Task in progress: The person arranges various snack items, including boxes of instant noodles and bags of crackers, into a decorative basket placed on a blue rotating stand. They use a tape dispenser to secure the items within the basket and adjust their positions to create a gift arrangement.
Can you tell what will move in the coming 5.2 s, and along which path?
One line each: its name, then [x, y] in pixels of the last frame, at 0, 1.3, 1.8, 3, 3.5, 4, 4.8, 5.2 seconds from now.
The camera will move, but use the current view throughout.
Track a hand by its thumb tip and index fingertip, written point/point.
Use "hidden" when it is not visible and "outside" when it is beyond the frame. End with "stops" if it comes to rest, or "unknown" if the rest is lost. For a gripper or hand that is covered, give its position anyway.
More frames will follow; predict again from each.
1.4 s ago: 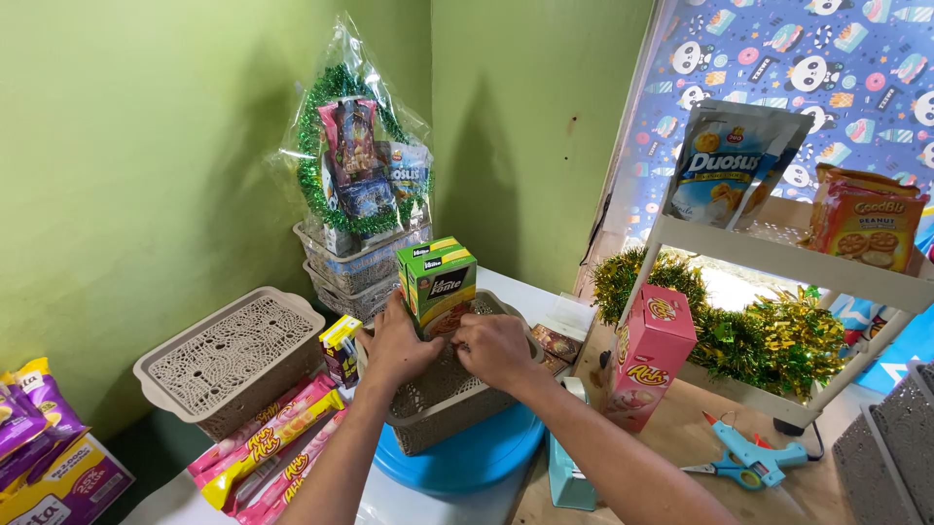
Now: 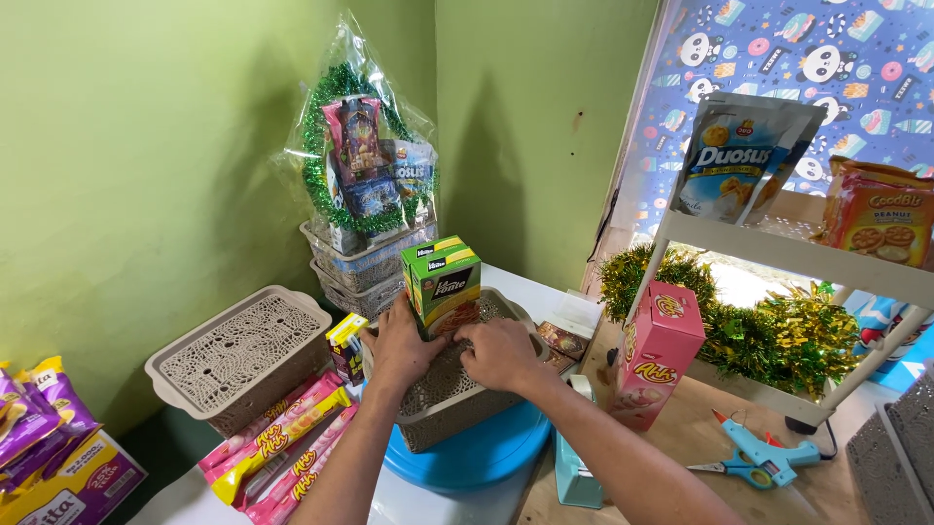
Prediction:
taupe lace-pattern basket: [452, 385] [452, 385] [452, 385] [451, 363] stops
left hand: [444, 338]/[404, 293] [455, 337]/[371, 286] [578, 449]/[561, 462] [528, 388]/[474, 342] [511, 399]/[468, 344] [472, 394]/[468, 351] [479, 413]/[469, 344] [483, 412]/[474, 346]
right hand: [464, 349]/[456, 336] [611, 464]/[600, 438] [597, 468]/[593, 447] [592, 475]/[591, 460] [592, 473]/[590, 459] stops

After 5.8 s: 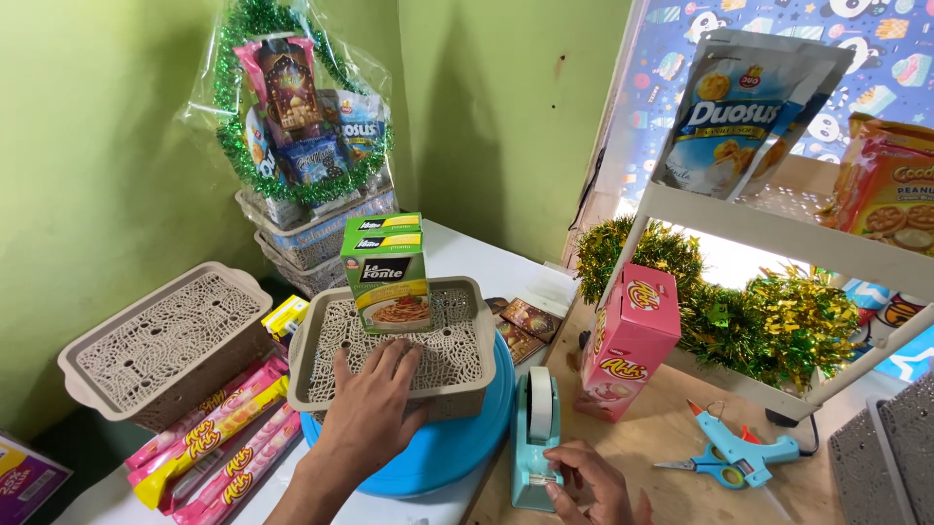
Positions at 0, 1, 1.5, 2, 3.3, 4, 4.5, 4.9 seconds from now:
right hand: [549, 483]/[545, 456] [546, 474]/[547, 447] [549, 477]/[549, 449] [558, 473]/[555, 444] [555, 472]/[555, 443] [557, 474]/[556, 442] [468, 505]/[464, 489] outside/[461, 496]

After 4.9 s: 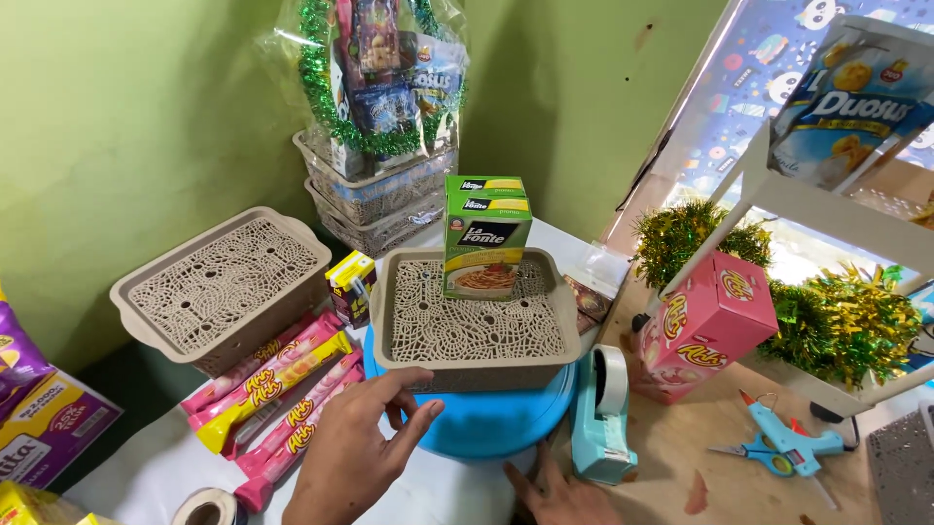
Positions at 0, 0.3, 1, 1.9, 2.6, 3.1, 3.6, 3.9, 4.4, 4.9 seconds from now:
taupe lace-pattern basket: [474, 321] [474, 321] [474, 321] [474, 321] [472, 323] [467, 326] [467, 330] [471, 330] [486, 337] [483, 325]
pair of green La Fonte boxes: [486, 238] [486, 238] [486, 238] [486, 238] [478, 241] [455, 246] [449, 250] [447, 256] [461, 284] [505, 290]
small wad of clear tape: hidden hidden hidden [486, 436] [520, 412] [544, 396] [555, 376] [558, 361] hidden hidden
left hand: [437, 407]/[431, 379] [430, 405]/[424, 381] [416, 396]/[411, 374] [413, 398]/[407, 376] [392, 391]/[387, 370] [391, 391]/[385, 370] [360, 372]/[353, 359] stops

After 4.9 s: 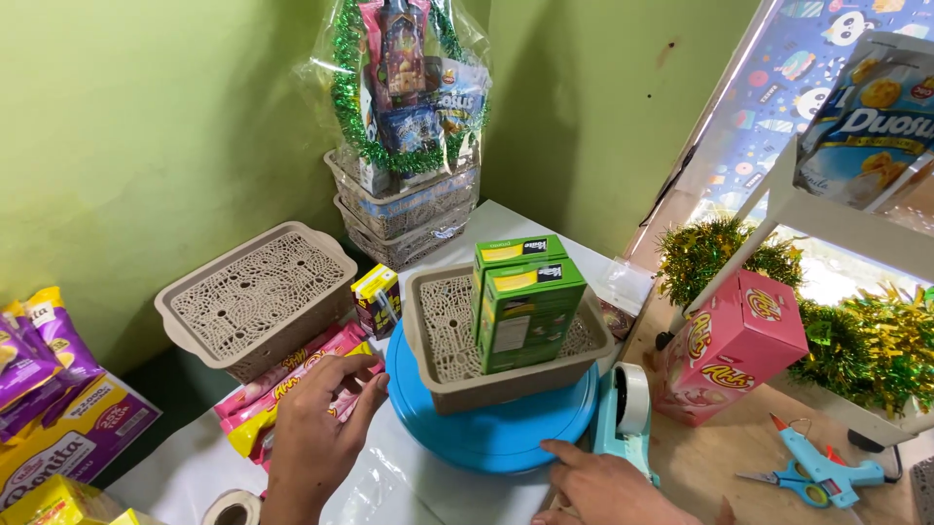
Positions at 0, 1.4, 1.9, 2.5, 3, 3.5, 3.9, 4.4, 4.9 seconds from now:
pair of green La Fonte boxes: [525, 303] [543, 282] [541, 268] [496, 256] stops
small wad of clear tape: hidden [404, 328] [406, 383] [518, 447] stops
left hand: [383, 379]/[376, 368] [435, 414]/[440, 402] [440, 441]/[429, 443] [428, 429]/[417, 404] [423, 424]/[413, 404] [422, 419]/[405, 400] [418, 418]/[408, 400] [412, 413]/[405, 389] [413, 415]/[404, 392]
right hand: [536, 524]/[564, 494] [550, 514]/[586, 487] [554, 511]/[586, 487] [541, 444]/[559, 431] [691, 337]/[701, 318] [917, 102]/outside [915, 119]/outside [822, 197]/[873, 169] outside

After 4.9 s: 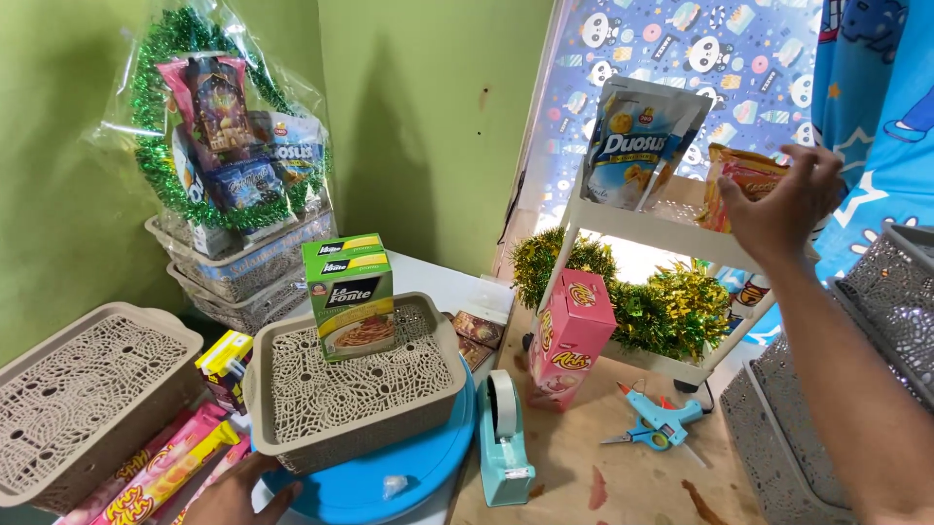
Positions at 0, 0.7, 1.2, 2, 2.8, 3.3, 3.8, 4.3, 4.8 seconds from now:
red GoodBis peanut cracker packet: [750, 193] [818, 167] [437, 350] [222, 392] [279, 350] [276, 343] [278, 347] [276, 357] [267, 370]
left hand: [300, 485]/[288, 463] [302, 485]/[288, 466] [331, 483]/[292, 425] [273, 426]/[249, 414] [310, 391]/[280, 377] [301, 382]/[282, 378] [306, 392]/[281, 370] [306, 399]/[280, 368] [311, 401]/[278, 373]
right hand: [720, 179]/[777, 152] [802, 138]/[885, 121] [472, 358]/[509, 246] [387, 293]/[413, 240] [389, 356]/[410, 311] [390, 358]/[409, 316] [392, 352]/[408, 308] [315, 310]/[289, 283] [313, 307]/[308, 304]

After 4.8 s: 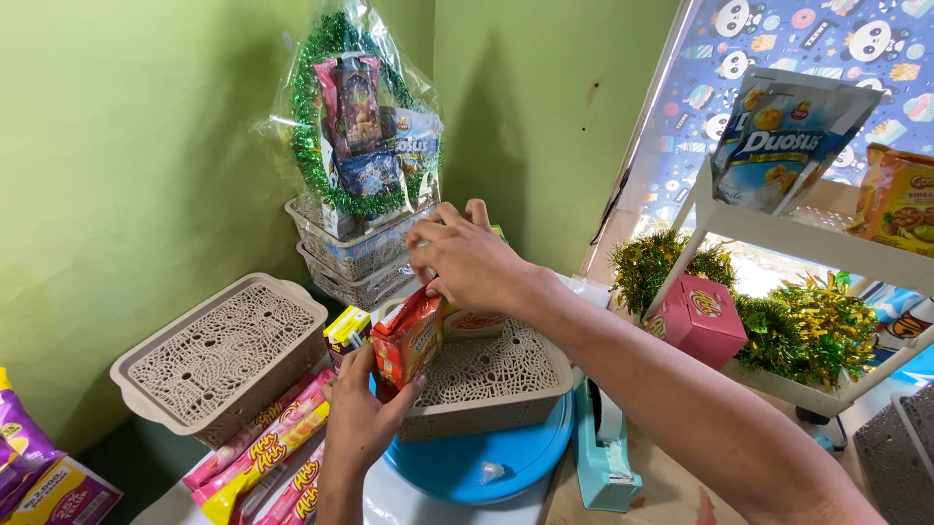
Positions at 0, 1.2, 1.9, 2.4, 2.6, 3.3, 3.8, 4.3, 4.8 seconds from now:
left hand: [421, 377]/[391, 348] [396, 337]/[393, 327] [384, 328]/[384, 341] [421, 345]/[396, 316] [423, 341]/[401, 307] [438, 289]/[438, 287] [431, 277]/[426, 271] [430, 276]/[432, 259] [438, 278]/[439, 265]
right hand: [430, 289]/[426, 286] [446, 286]/[445, 286] [436, 285]/[433, 272] [475, 279]/[446, 264] [468, 278]/[449, 256] [464, 274]/[444, 255] [490, 272]/[447, 257] [501, 288]/[458, 257] [494, 443]/[473, 404]

